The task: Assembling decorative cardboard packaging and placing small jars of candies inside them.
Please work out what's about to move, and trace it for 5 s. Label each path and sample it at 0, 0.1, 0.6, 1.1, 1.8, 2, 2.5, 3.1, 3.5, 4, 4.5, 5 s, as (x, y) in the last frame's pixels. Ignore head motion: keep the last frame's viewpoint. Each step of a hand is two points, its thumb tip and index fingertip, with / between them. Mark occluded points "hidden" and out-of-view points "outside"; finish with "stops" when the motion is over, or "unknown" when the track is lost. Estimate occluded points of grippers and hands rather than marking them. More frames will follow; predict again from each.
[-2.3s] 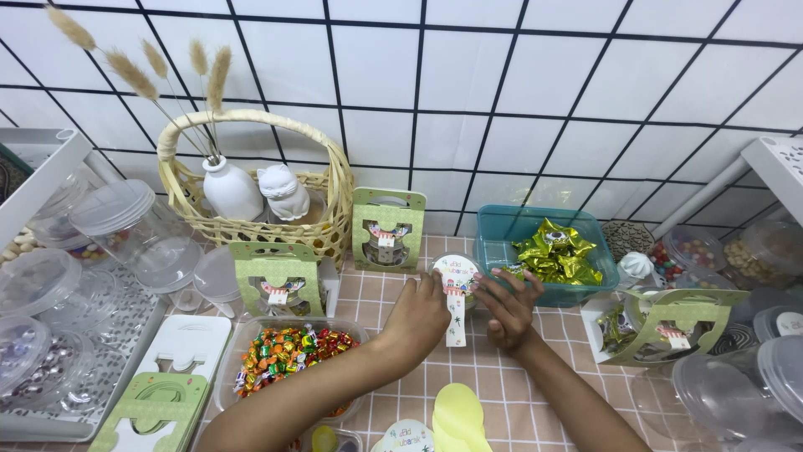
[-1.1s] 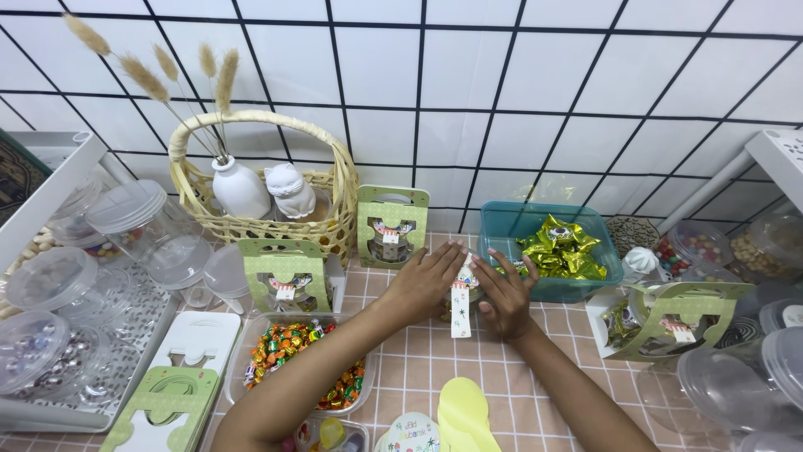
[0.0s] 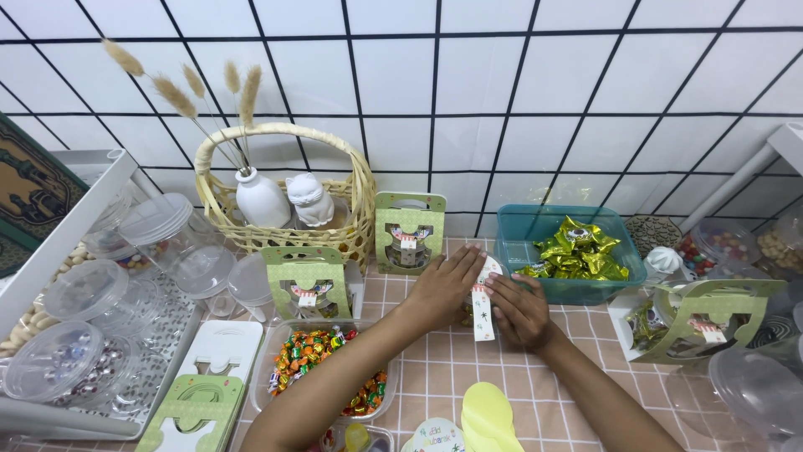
left hand: (466, 319)/(483, 258) (466, 319)/(484, 258) (464, 317)/(484, 258) (463, 319)/(483, 260) (462, 318)/(482, 262) (462, 317)/(480, 260) (459, 319)/(481, 259) (461, 335)/(485, 260) (488, 294)/(486, 263) (494, 303)/(486, 262) (491, 308)/(489, 263) (488, 311)/(491, 262)
right hand: (495, 310)/(483, 292) (496, 306)/(485, 293) (506, 310)/(504, 308) (502, 311)/(502, 308) (485, 312)/(480, 287) (488, 310)/(473, 293) (501, 308)/(494, 281) (507, 311)/(489, 287) (496, 291)/(484, 281) (504, 297)/(486, 284) stops

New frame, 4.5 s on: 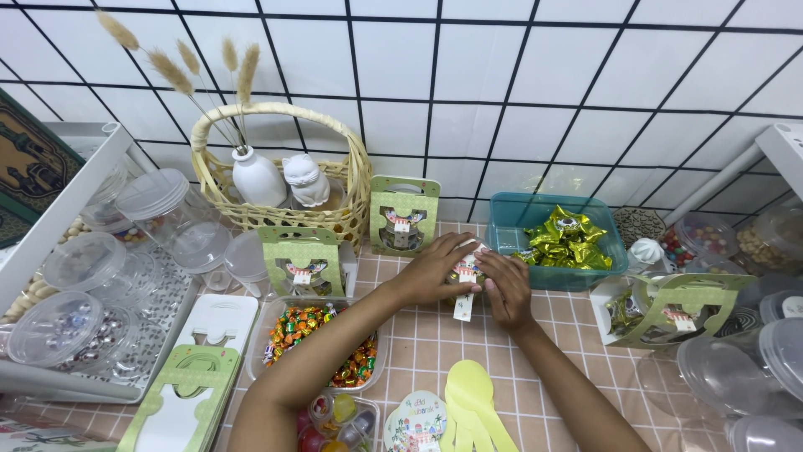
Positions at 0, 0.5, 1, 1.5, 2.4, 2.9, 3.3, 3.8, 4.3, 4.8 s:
left hand: (478, 288)/(479, 246) (476, 291)/(481, 245) (465, 302)/(481, 244) (446, 299)/(479, 243) (462, 303)/(476, 242) (450, 293)/(476, 243) (453, 300)/(475, 245) (467, 288)/(474, 245) (455, 289)/(449, 249) (463, 288)/(473, 242)
right hand: (490, 280)/(475, 265) (489, 281)/(474, 265) (487, 280)/(475, 264) (462, 298)/(470, 264) (477, 296)/(471, 262) (473, 299)/(472, 262) (468, 296)/(471, 261) (470, 297)/(471, 262) (472, 290)/(491, 278) (477, 280)/(492, 273)

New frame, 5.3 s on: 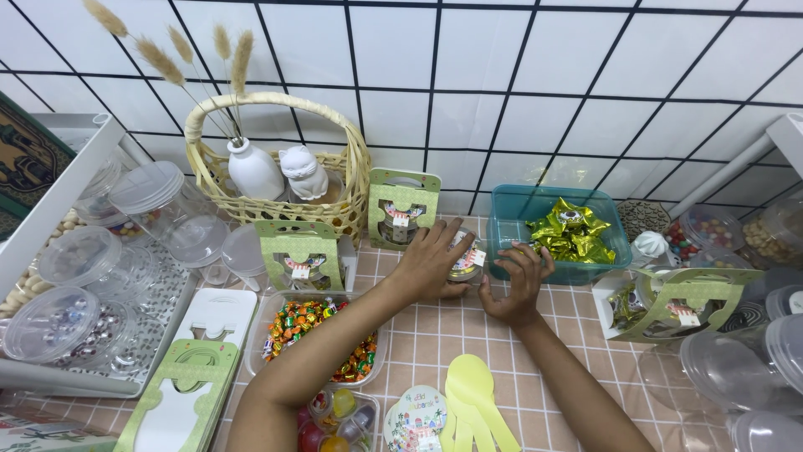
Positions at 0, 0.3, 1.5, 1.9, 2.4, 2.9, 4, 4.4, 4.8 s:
left hand: (467, 289)/(474, 236) (466, 289)/(473, 235) (467, 287)/(469, 235) (464, 289)/(466, 229) (458, 292)/(461, 233) (467, 299)/(451, 244) (469, 305)/(452, 249) (470, 300)/(448, 246) (469, 300)/(446, 245)
right hand: (485, 275)/(496, 266) (479, 278)/(495, 262) (482, 274)/(494, 260) (475, 292)/(488, 272) (478, 286)/(484, 272) (482, 283)/(484, 272) (482, 285)/(486, 275) (481, 269)/(481, 272) (478, 262)/(483, 267)

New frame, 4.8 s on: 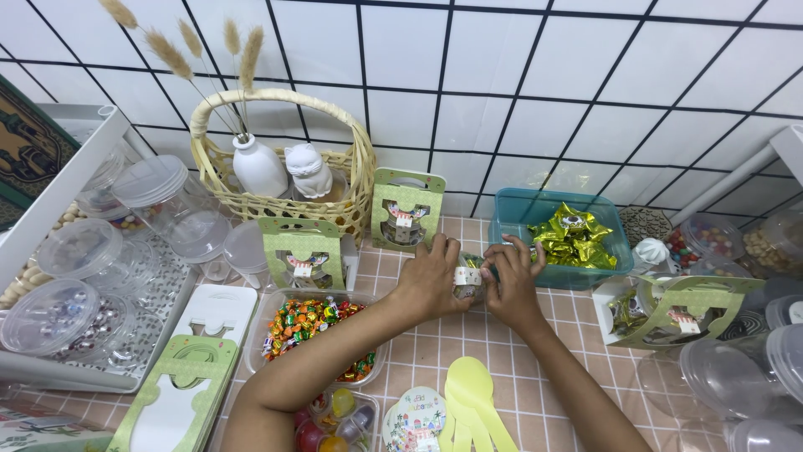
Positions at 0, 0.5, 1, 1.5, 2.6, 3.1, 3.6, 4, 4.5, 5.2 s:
left hand: (472, 302)/(450, 247) (471, 301)/(450, 247) (472, 306)/(456, 250) (470, 306)/(455, 251) (462, 304)/(463, 250) (468, 300)/(479, 246) (462, 303)/(484, 252) (460, 304)/(482, 254) (473, 300)/(484, 253) (477, 304)/(490, 261)
right hand: (481, 265)/(486, 270) (483, 272)/(484, 267) (484, 271)/(485, 274) (485, 284)/(485, 278) (511, 288)/(512, 294) (495, 283)/(494, 278) (494, 290)/(489, 272) (482, 292)/(480, 257) (480, 290)/(480, 256) (492, 306)/(491, 278)

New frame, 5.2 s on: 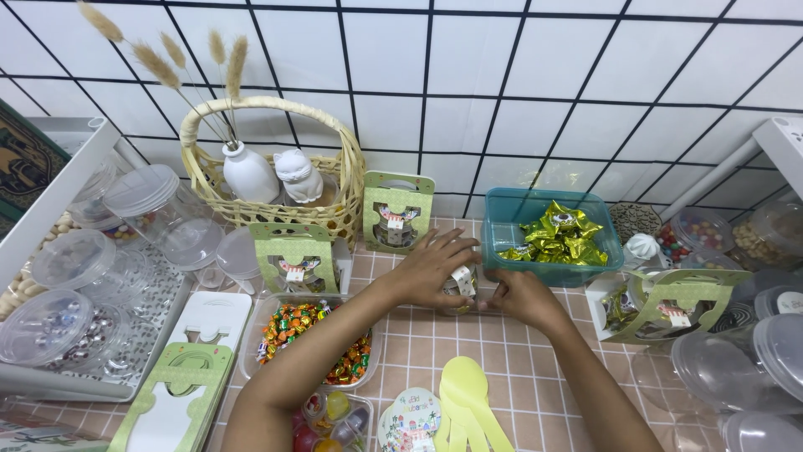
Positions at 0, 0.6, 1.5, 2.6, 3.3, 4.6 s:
small clear candy jar with sticker label: (459, 284) (464, 286) (459, 313) (452, 306) (450, 314) (450, 314)
left hand: (469, 302)/(482, 259) (462, 314)/(489, 263) (439, 296)/(455, 252) (267, 319)/(264, 306) (229, 378)/(203, 364) (398, 297)/(428, 212)
right hand: (485, 305)/(483, 276) (477, 301)/(489, 295) (461, 297)/(470, 264) (452, 305)/(471, 270) (460, 295)/(479, 242) (382, 355)/(374, 302)

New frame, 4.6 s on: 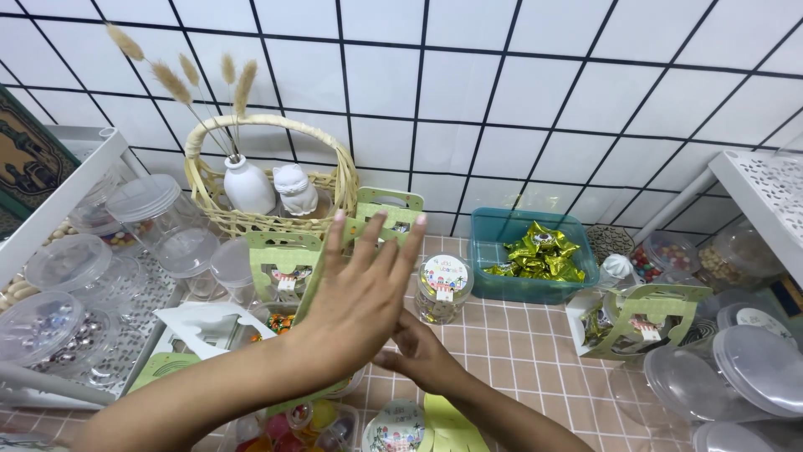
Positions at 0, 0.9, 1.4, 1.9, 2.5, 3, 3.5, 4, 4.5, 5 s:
small clear candy jar with sticker label: (443, 288) (443, 288) (443, 288) (442, 288) (480, 312) (496, 310) stops
green and white cardboard jar carrier: (245, 336) (528, 294) (463, 254) (428, 216) (425, 224) (443, 236) (458, 255) (457, 259) (462, 263) (455, 250)
left hand: (390, 300)/(420, 219) (479, 331)/(482, 250) (459, 252)/(480, 227) (408, 206)/(430, 178) (410, 205)/(428, 181) (432, 221)/(445, 186) (442, 236)/(451, 205) (438, 237)/(454, 230) (442, 242)/(457, 228) (438, 233)/(445, 234)
right hand: (373, 356)/(367, 306) (626, 233)/(612, 233) (624, 253)/(572, 281) (434, 313)/(450, 243) (492, 341)/(473, 278) (484, 289)/(496, 235) (491, 248)/(486, 224) (493, 247)/(482, 235) (507, 246)/(489, 235) (495, 240)/(488, 231)

